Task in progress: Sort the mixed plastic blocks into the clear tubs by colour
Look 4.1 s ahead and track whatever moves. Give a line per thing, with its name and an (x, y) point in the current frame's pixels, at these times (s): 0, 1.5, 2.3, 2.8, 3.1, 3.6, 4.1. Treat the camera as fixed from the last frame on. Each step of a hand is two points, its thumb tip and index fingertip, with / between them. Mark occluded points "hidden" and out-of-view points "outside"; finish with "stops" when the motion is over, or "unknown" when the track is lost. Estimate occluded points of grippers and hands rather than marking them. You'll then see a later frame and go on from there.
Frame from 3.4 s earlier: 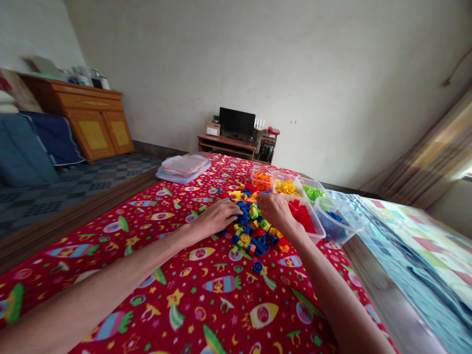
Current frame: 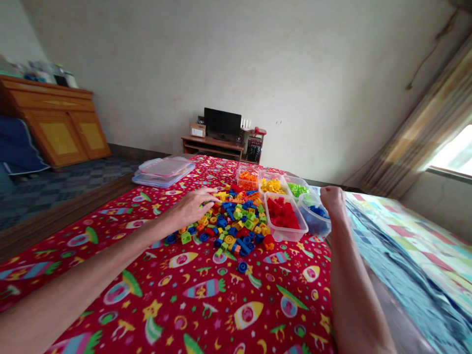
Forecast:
left hand: (214, 202)/(219, 204) (221, 208)/(226, 199) (206, 212)/(207, 214) (222, 212)/(220, 215) (206, 216)/(206, 218) (202, 220)/(203, 222) (202, 221)/(203, 224)
right hand: (323, 189)/(318, 194) (221, 202)/(220, 210) (223, 208)/(222, 212) (218, 206)/(219, 215) (223, 206)/(226, 211) (236, 199)/(237, 201) (284, 167)/(283, 173)

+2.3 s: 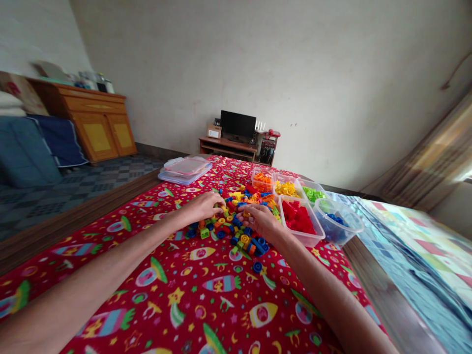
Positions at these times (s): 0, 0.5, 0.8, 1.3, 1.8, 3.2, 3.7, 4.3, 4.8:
left hand: (223, 210)/(224, 212) (240, 211)/(236, 214) (224, 214)/(223, 215) (218, 218)/(219, 219) (218, 218)/(219, 222) (223, 196)/(233, 192) (223, 194)/(231, 185) (223, 200)/(229, 198) (224, 200)/(230, 199)
right hand: (241, 207)/(240, 211) (237, 205)/(237, 213) (241, 205)/(244, 210) (254, 199)/(254, 201) (301, 170)/(300, 175) (263, 210)/(259, 215) (257, 209)/(252, 214) (239, 228)/(228, 227) (232, 226)/(231, 229)

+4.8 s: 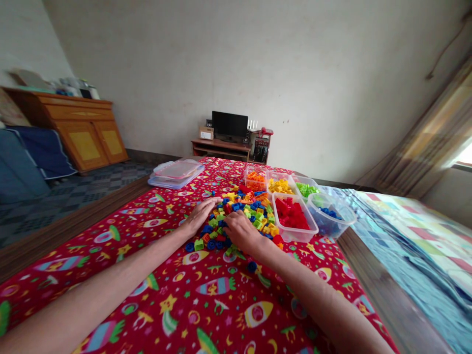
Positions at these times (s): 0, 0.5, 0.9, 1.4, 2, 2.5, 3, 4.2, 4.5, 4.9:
blue plastic block: hidden hidden (240, 203) (327, 183) hidden hidden hidden hidden hidden hidden
blue plastic block: hidden hidden hidden hidden hidden hidden hidden (240, 205) (296, 181) (322, 196)
left hand: (216, 202)/(223, 200) (217, 202)/(224, 203) (218, 207)/(224, 204) (221, 207)/(222, 203) (232, 219)/(236, 210) (233, 221)/(232, 221) (230, 221)/(231, 217) (233, 205)/(232, 214) (223, 213)/(223, 212) (218, 213)/(224, 209)
right hand: (226, 227)/(225, 230) (225, 229)/(221, 228) (239, 206)/(234, 202) (324, 184)/(320, 181) (316, 181)/(309, 183) (268, 196)/(265, 204) (237, 224)/(232, 222) (245, 209)/(244, 210) (297, 183)/(296, 186) (324, 194)/(322, 194)

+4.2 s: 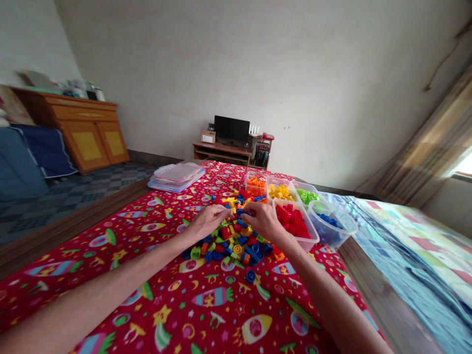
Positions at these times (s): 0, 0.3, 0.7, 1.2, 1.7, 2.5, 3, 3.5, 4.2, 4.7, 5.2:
blue plastic block: (240, 211) (297, 188) (323, 204) hidden hidden hidden hidden hidden hidden hidden hidden
blue plastic block: hidden hidden hidden hidden (240, 221) (286, 190) (313, 191) hidden hidden hidden hidden
left hand: (233, 212)/(232, 220) (223, 219)/(223, 217) (218, 219)/(223, 215) (209, 230)/(215, 227) (224, 217)/(226, 208) (234, 222)/(239, 212) (234, 224)/(242, 217) (209, 200)/(218, 201) (213, 204)/(220, 206) (229, 221)/(229, 216) (226, 210)/(226, 203)
right hand: (245, 215)/(244, 217) (298, 191)/(297, 194) (325, 202)/(323, 201) (272, 202)/(272, 209) (245, 219)/(242, 215) (284, 194)/(281, 191) (308, 192)/(307, 189) (184, 303)/(176, 284) (241, 226)/(240, 219) (245, 222)/(243, 227) (235, 227)/(229, 213)

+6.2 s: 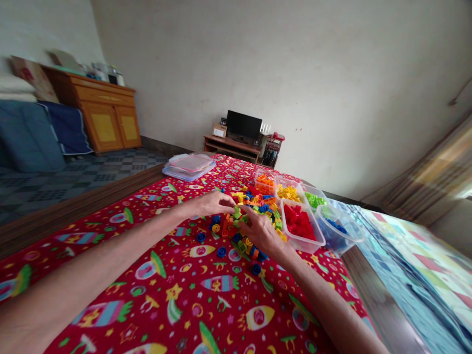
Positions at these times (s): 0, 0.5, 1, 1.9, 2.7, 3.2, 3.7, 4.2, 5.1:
handful of green blocks: (242, 217) (259, 206) (325, 184) hidden hidden hidden hidden hidden hidden
handful of green blocks: hidden hidden hidden hidden hidden hidden (242, 209) (251, 205) (260, 205)
left hand: (236, 213)/(235, 213) (228, 194)/(229, 195) (220, 200)/(222, 200) (220, 201)/(223, 201) (229, 209)/(230, 204) (231, 209)/(230, 206) (241, 205)/(243, 196) (240, 207)/(239, 206) (230, 209)/(233, 212)
right hand: (242, 223)/(237, 209) (258, 210)/(254, 201) (321, 186)/(320, 184) unknown

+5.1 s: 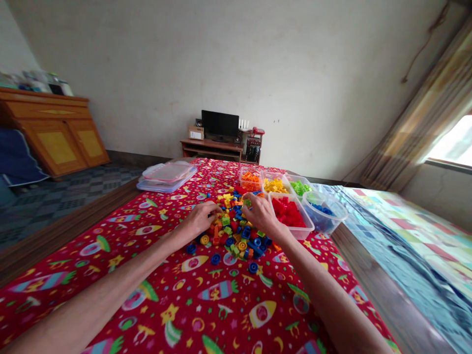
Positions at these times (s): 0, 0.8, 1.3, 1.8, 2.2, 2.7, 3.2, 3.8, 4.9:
handful of green blocks: (248, 204) (248, 202) (247, 205) (234, 211) (242, 207) (238, 210) (238, 212) (232, 216) (299, 172)
left hand: (218, 214)/(222, 215) (222, 217)/(226, 219) (226, 211)/(223, 207) (232, 208)/(229, 205) (226, 221)/(228, 221) (221, 219)/(226, 217) (220, 226)/(224, 223) (230, 217)/(229, 205) (203, 206)/(205, 201)
right hand: (245, 205)/(242, 200) (247, 205)/(243, 199) (248, 209)/(241, 201) (231, 217)/(228, 211) (239, 211)/(237, 206) (235, 216)/(232, 211) (235, 217)/(232, 212) (229, 221)/(223, 215) (298, 173)/(298, 173)

